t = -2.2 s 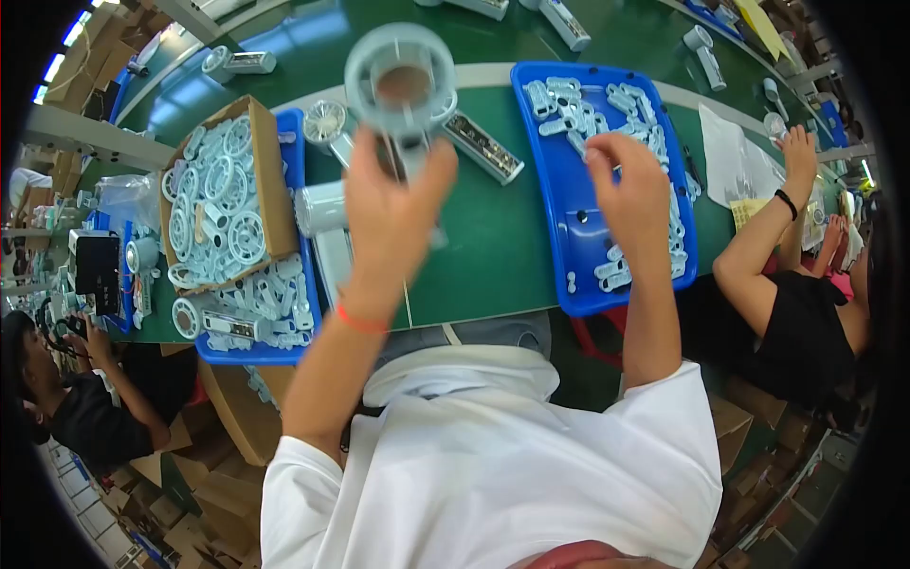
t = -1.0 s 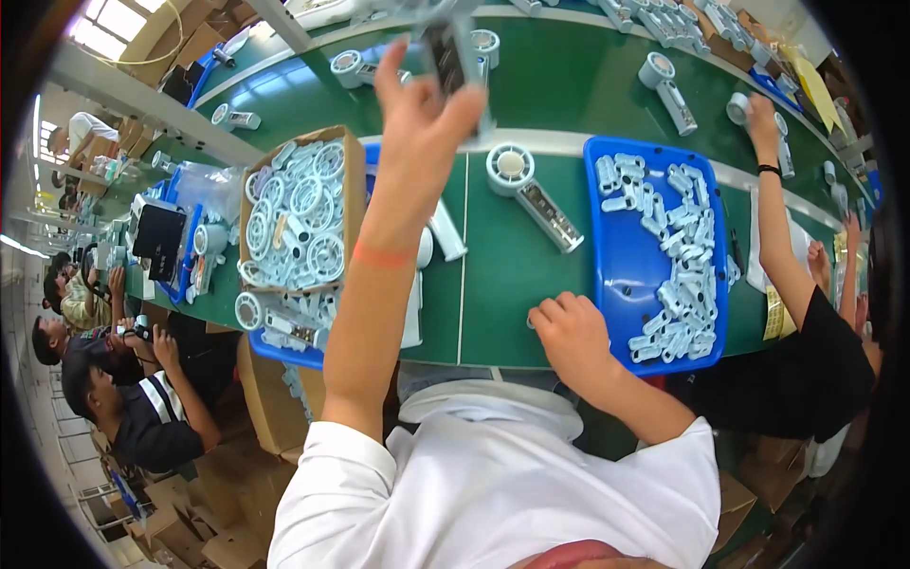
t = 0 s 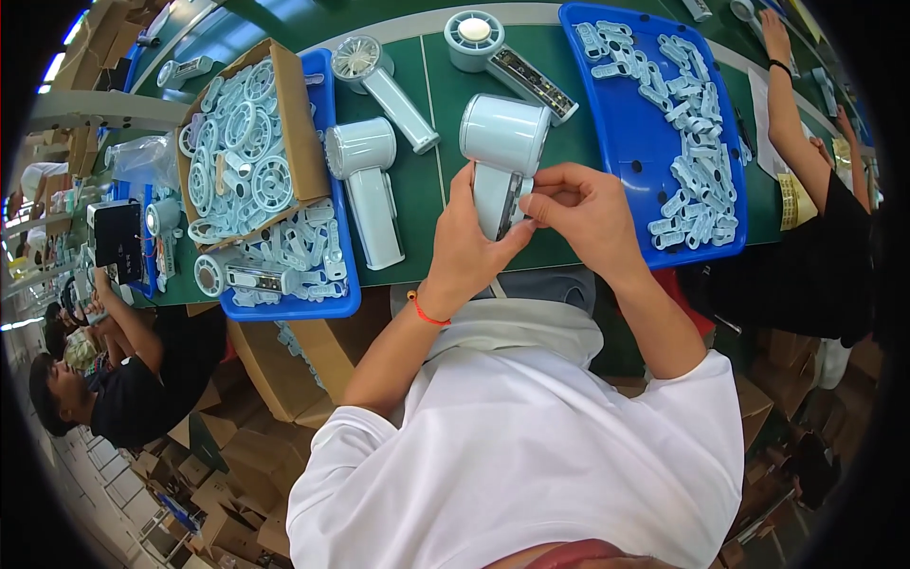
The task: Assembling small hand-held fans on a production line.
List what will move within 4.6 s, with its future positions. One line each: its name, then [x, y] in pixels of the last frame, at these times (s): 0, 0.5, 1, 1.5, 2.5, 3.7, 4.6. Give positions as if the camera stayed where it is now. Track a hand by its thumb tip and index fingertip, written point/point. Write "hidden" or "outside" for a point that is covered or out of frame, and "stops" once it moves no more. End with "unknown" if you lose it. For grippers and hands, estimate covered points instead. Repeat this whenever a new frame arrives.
light blue hand-held fan: [502, 159] [507, 162] [526, 165] [500, 197] [466, 195] [470, 195] [478, 189]
left hand: [531, 226]/[483, 158] [519, 219]/[490, 170] [532, 237]/[479, 140] [516, 318]/[520, 325] [478, 224]/[478, 184] [483, 218]/[481, 173] [513, 235]/[469, 190]
right hand: [526, 202]/[527, 183] [523, 200]/[529, 194] [514, 205]/[500, 171] [477, 202]/[470, 168] [508, 222]/[491, 176] [509, 221]/[497, 173] outside

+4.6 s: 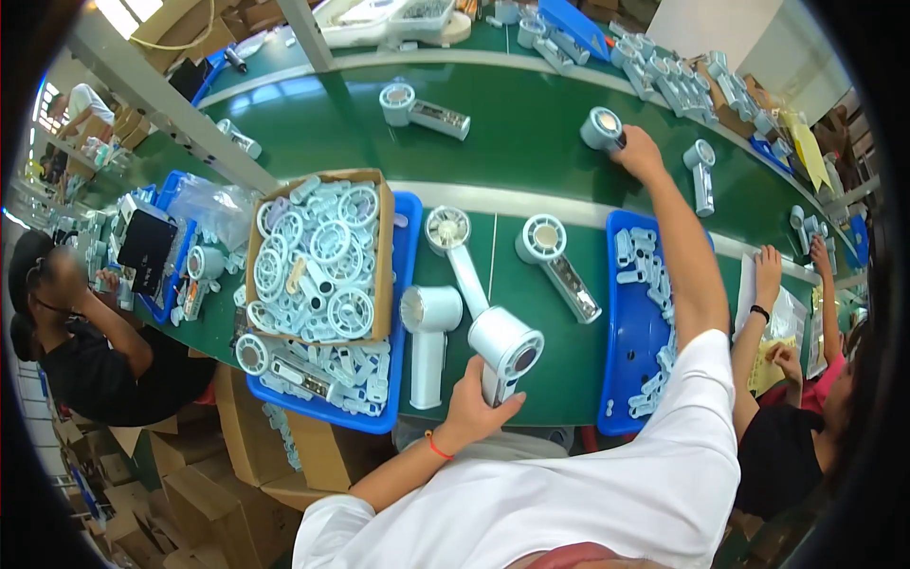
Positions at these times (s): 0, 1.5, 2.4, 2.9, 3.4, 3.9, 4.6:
light blue hand-held fan: [503, 356] [537, 356] [538, 351] [532, 352] [510, 365] [509, 382] [506, 384]
light blue fan with open handle: [609, 134] [543, 178] stops
left hand: [523, 397]/[495, 355] [540, 406]/[518, 356] [523, 418]/[499, 361] [524, 407]/[506, 348] [503, 435]/[501, 415] [509, 402]/[519, 371] [504, 402]/[517, 377]
right hand: [607, 156]/[611, 135] [522, 408]/[551, 314] [506, 377]/[511, 347] [523, 394]/[524, 346] [537, 397]/[540, 354] [530, 406]/[529, 369] [532, 405]/[530, 369]

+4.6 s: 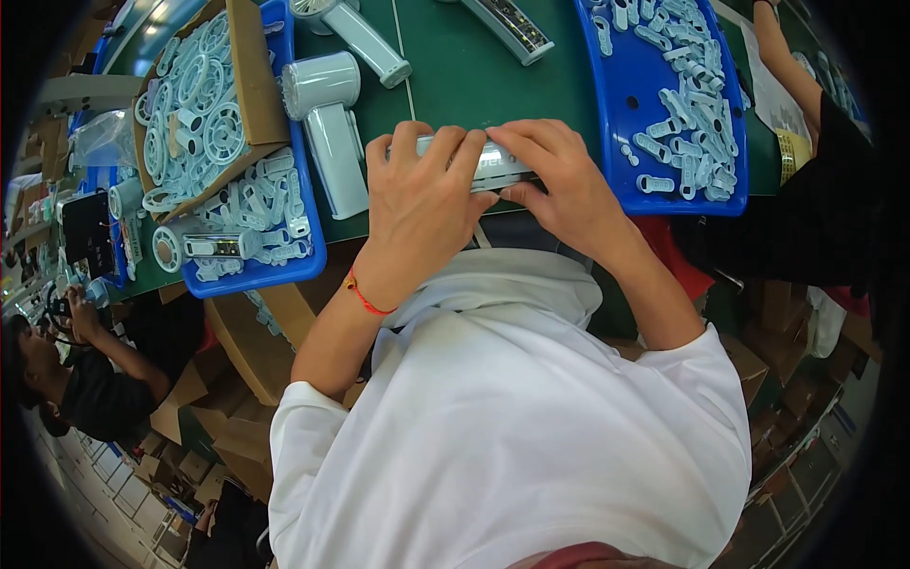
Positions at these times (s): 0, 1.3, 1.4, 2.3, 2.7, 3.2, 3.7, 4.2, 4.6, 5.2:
light blue hand-held fan: [469, 161] [462, 162] [455, 149] [570, 148] [516, 141] [424, 164] [421, 144] [461, 131] [476, 117] [488, 99]
small light blue handle cover plate: hidden hidden hidden hidden hidden hidden hidden [453, 175] [462, 161] [473, 143]
left hand: [476, 189]/[479, 142] [497, 195]/[469, 147] [472, 272]/[370, 220] [444, 179]/[420, 142] [498, 200]/[431, 109] [480, 176]/[446, 127] [482, 172]/[461, 129] [503, 196]/[440, 114] [482, 148]/[446, 151] [442, 160]/[420, 152]
right hand: [519, 188]/[496, 130] [513, 181]/[495, 128] [504, 188]/[500, 120] [491, 167]/[499, 118] [470, 169]/[455, 129] outside outside [504, 117]/[462, 85] [514, 119]/[475, 71] [526, 78]/[486, 60]

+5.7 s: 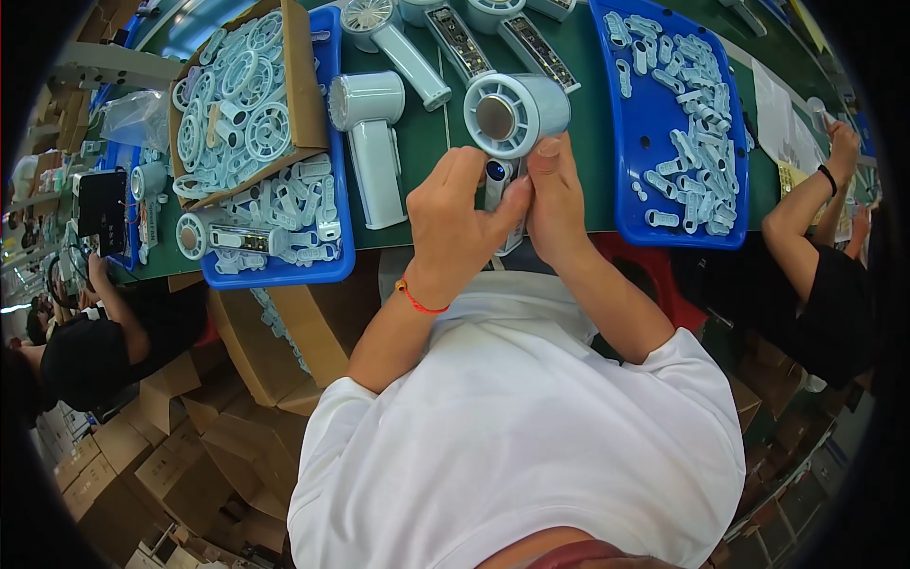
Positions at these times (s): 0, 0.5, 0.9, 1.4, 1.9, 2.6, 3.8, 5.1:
light blue hand-held fan: [515, 145] [509, 146] [519, 143] [529, 144] [502, 161] [475, 176] [478, 182] [476, 141]
left hand: [522, 183]/[491, 174] [492, 150]/[478, 166] [520, 226]/[480, 154] [533, 217]/[482, 149] [540, 296]/[537, 282] [495, 204]/[493, 162] [483, 207]/[485, 163] [500, 226]/[453, 136]
right hand: [552, 136]/[522, 110] [540, 123]/[508, 115] [554, 126]/[511, 127] [491, 190]/[496, 141] [498, 189]/[492, 135] [524, 197]/[506, 155] [518, 207]/[502, 161] [512, 204]/[496, 163]

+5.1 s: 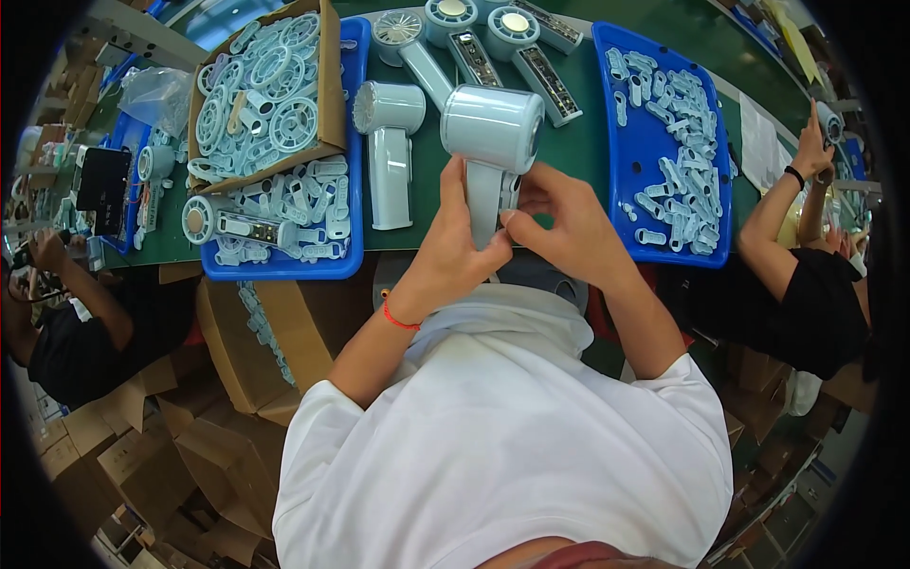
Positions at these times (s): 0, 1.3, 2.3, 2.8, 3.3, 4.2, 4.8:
light blue hand-held fan: [488, 154] [502, 157] [491, 142] [502, 154] [507, 153] [499, 155] [509, 167]
left hand: [504, 233]/[466, 148] [513, 211]/[477, 152] [520, 208]/[474, 144] [524, 209]/[485, 148] [518, 217]/[475, 153] [511, 224]/[483, 148] [520, 232]/[481, 165]
right hand: [518, 212]/[505, 175] [522, 158]/[514, 143] [507, 189]/[522, 149] [506, 190]/[524, 160] [526, 170]/[520, 161] [524, 205]/[511, 173] [511, 217]/[529, 199]

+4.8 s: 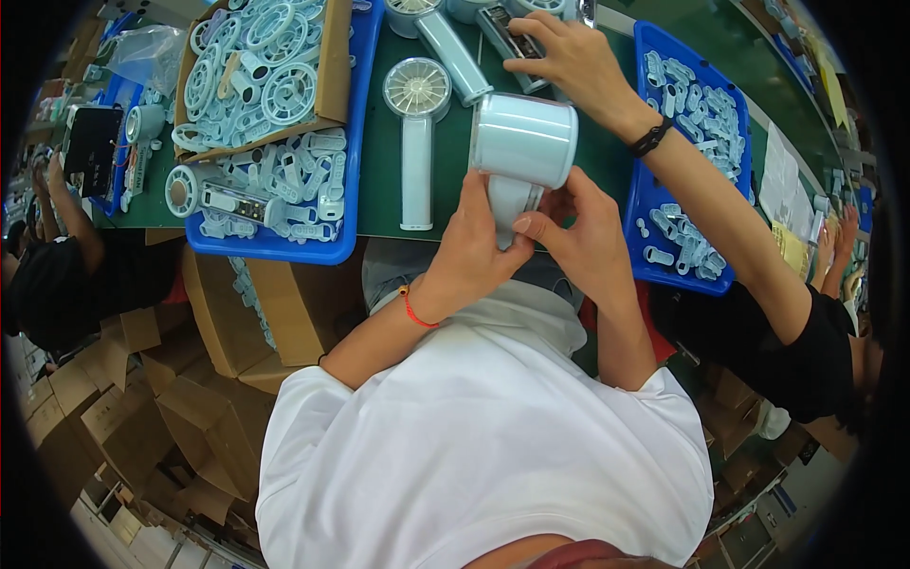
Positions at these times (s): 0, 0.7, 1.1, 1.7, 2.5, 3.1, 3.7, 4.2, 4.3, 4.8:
light blue hand-held fan: [520, 164] [546, 172] [538, 147] [538, 154] [553, 160] [569, 157] [576, 167] [594, 165] [587, 152] [652, 241]
small light blue handle cover plate: [528, 201] [532, 213] [530, 196] [519, 195] [526, 201] [537, 203] [549, 204] [569, 140] [571, 132] [585, 73]
left hand: [523, 233]/[490, 157] [543, 243]/[523, 169] [557, 224]/[521, 176] [516, 196]/[500, 159] [535, 185]/[511, 188] [560, 180]/[525, 188] [589, 207]/[551, 183] [587, 199]/[532, 198] [577, 190]/[525, 193] [585, 66]/[557, 83]
right hand: [515, 218]/[537, 201] [555, 199]/[545, 172] [569, 185]/[555, 145] [553, 199]/[557, 150] [563, 214]/[568, 161] [575, 208]/[583, 159] [597, 222]/[579, 159] [606, 232]/[596, 157] [607, 229]/[594, 154] [633, 287]/[630, 213]

